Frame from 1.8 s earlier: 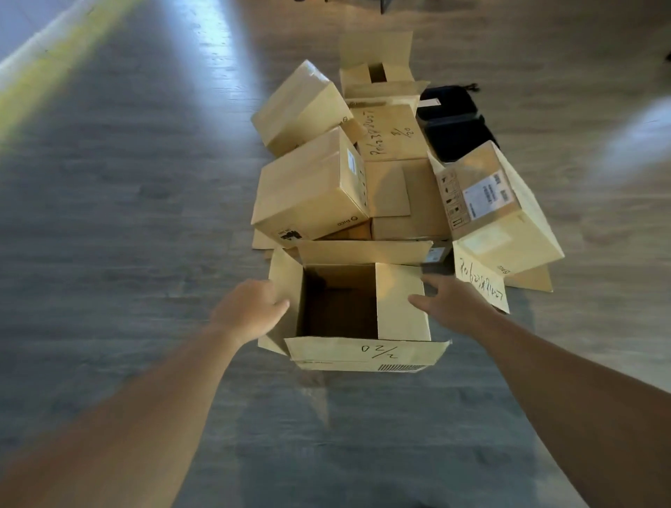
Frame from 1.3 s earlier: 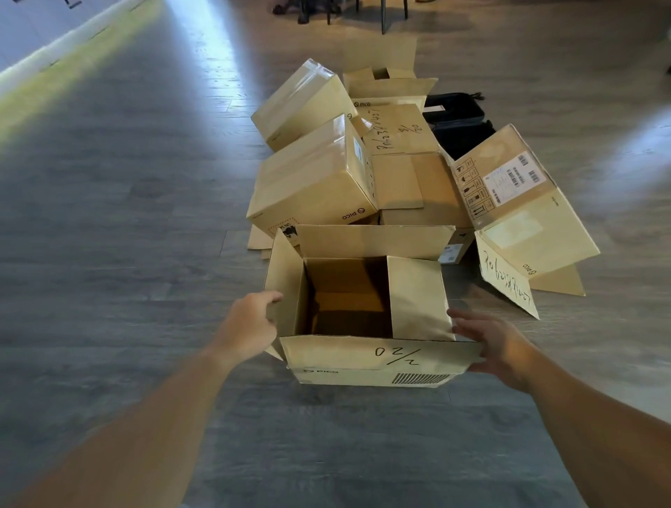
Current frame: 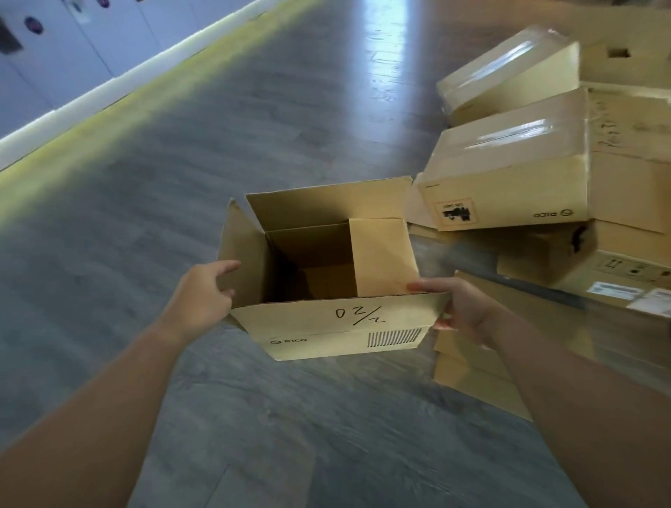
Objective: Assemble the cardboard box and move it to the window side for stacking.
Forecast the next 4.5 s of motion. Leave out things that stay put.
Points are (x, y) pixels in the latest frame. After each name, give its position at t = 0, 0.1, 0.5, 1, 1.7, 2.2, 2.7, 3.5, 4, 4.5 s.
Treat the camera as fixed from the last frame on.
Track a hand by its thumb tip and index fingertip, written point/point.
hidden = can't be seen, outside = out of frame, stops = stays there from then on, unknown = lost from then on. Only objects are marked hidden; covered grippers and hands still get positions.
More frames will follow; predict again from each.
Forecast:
cardboard box marked 2/20: (335, 278) (336, 275) (333, 299) (328, 297) (346, 298) (324, 291) (296, 282) stops
flat cardboard sheets: (503, 351) (503, 351) (503, 351) (503, 351) (503, 351) (503, 351) (503, 351) (545, 347) (540, 358) (538, 375)
left hand: (230, 291)/(236, 259) (229, 294)/(234, 264) (285, 321)/(264, 306) (300, 336)/(288, 326) (300, 335)/(289, 329) (282, 328)/(271, 310) (387, 285)/(387, 277) (469, 348)/(458, 343) (466, 366)/(456, 360) (456, 371)/(452, 364)
right hand: (412, 290)/(405, 294) (413, 297)/(403, 292) (401, 352)/(399, 301) (324, 353)/(325, 325) (394, 319)/(408, 306) (375, 310)/(389, 309) (468, 299)/(481, 276) (566, 374)/(564, 354) (585, 406)/(586, 412) (577, 419)/(577, 406)

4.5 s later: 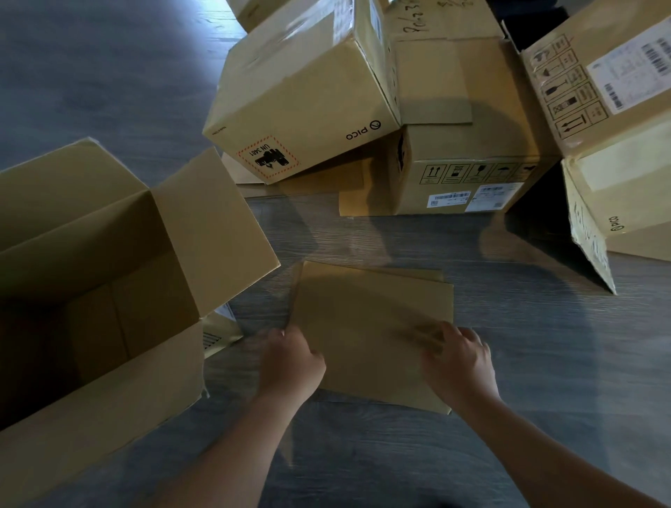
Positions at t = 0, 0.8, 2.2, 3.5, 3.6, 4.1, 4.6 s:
cardboard box marked 2/20: (105, 309) (105, 309) (105, 309) (147, 283) (178, 286) (218, 288) (219, 286)
flat cardboard sheets: (372, 335) (378, 328) outside outside stops
left hand: (307, 352)/(303, 344) (300, 355)/(303, 332) (48, 303)/(18, 282) outside outside (15, 392)/outside outside
right hand: (433, 352)/(434, 336) (442, 334)/(445, 306) (226, 254)/(245, 225) (154, 292)/(179, 279) (185, 286)/(199, 287) (226, 235)/(204, 172) (240, 223)/(222, 165)

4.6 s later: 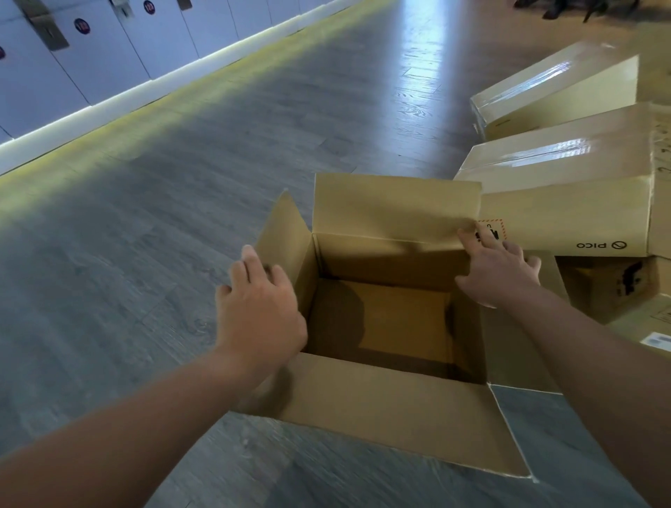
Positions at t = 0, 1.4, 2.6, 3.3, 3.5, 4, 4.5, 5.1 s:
cardboard box marked 2/20: (388, 319) (394, 309) (396, 291) (397, 295) (396, 299) (396, 308) (373, 291) (355, 166)
left hand: (289, 307)/(269, 281) (310, 322)/(324, 293) (303, 313)/(332, 290) (343, 316)/(330, 272) (344, 319)/(330, 273) (341, 302)/(332, 263) (327, 286)/(323, 254) unknown
right hand: (458, 280)/(463, 231) (472, 296)/(457, 280) (478, 323)/(495, 292) (455, 213)/(494, 177) (473, 211)/(490, 192) (462, 296)/(476, 267) (431, 277)/(452, 248) outside

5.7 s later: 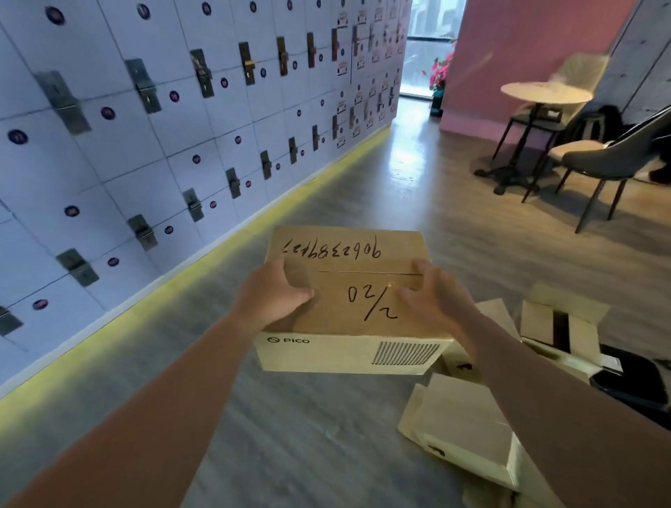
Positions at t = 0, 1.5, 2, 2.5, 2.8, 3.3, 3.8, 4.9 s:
cardboard box marked 2/20: (351, 299) (395, 154) (405, 131) (406, 113) (413, 107) (420, 96) (424, 88) (419, 73)
left hand: (314, 284)/(300, 260) (385, 88)/(379, 85) (402, 68)/(398, 66) (403, 56)/(399, 54) (411, 53)/(408, 52) (420, 45)/(418, 43) (423, 40)/(420, 39) (421, 32)/(418, 32)
right hand: (398, 281)/(407, 270) (412, 89)/(418, 90) (424, 68)/(428, 71) (421, 58)/(427, 57) (427, 54)/(433, 54) (433, 46)/(438, 47) (435, 42)/(440, 42) (431, 33)/(433, 33)

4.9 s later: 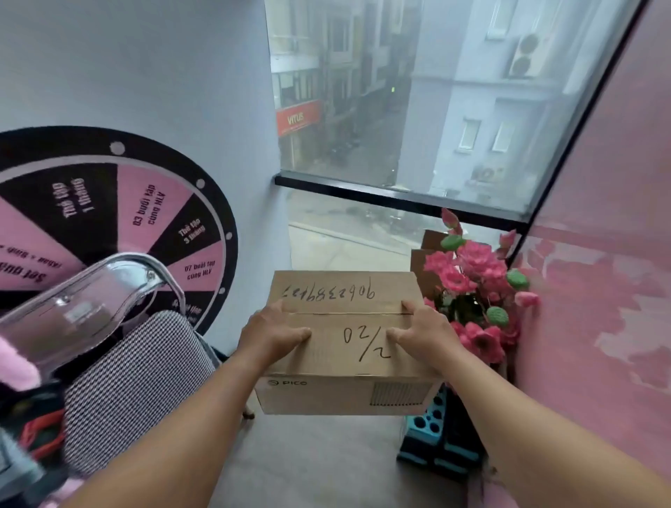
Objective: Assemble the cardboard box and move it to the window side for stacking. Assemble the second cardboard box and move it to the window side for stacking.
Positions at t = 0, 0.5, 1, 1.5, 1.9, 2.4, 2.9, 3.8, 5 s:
cardboard box marked 2/20: (346, 337) (324, 298) (318, 291) (319, 318) (313, 339) (306, 338) (308, 342) (308, 342) hidden
left hand: (312, 329)/(300, 311) (299, 246)/(296, 237) (290, 229)/(287, 223) (289, 254)/(288, 247) (283, 282)/(287, 276) (280, 293)/(284, 285) (298, 270)/(297, 270) (400, 217)/(398, 221) (507, 483)/outside
right hand: (386, 329)/(397, 307) (354, 245)/(357, 241) (334, 230)/(339, 225) (324, 258)/(334, 254) (319, 290)/(328, 286) (315, 303)/(322, 295) (322, 272)/(328, 276) (419, 230)/(421, 242) outside

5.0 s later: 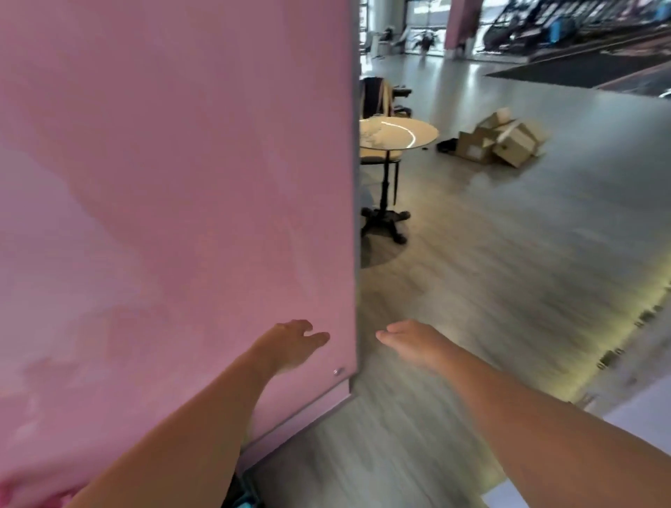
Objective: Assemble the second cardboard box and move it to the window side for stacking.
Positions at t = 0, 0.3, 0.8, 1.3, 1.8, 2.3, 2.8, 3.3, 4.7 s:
left hand: (328, 331)/(311, 325) (409, 281)/(394, 287) (482, 218)/(468, 224) (542, 169)/(527, 175) (570, 131)/(555, 136) (607, 107)/(594, 117) (629, 87)/(616, 97) (628, 76)/(620, 83) (589, 65)/(582, 72)
right hand: (378, 331)/(389, 347) (442, 289)/(450, 304) (512, 223)/(515, 236) (573, 174)/(575, 186) (597, 137)/(597, 149) (628, 114)/(628, 124) (645, 94)/(644, 103) (645, 78)/(645, 86) (602, 64)/(601, 69)

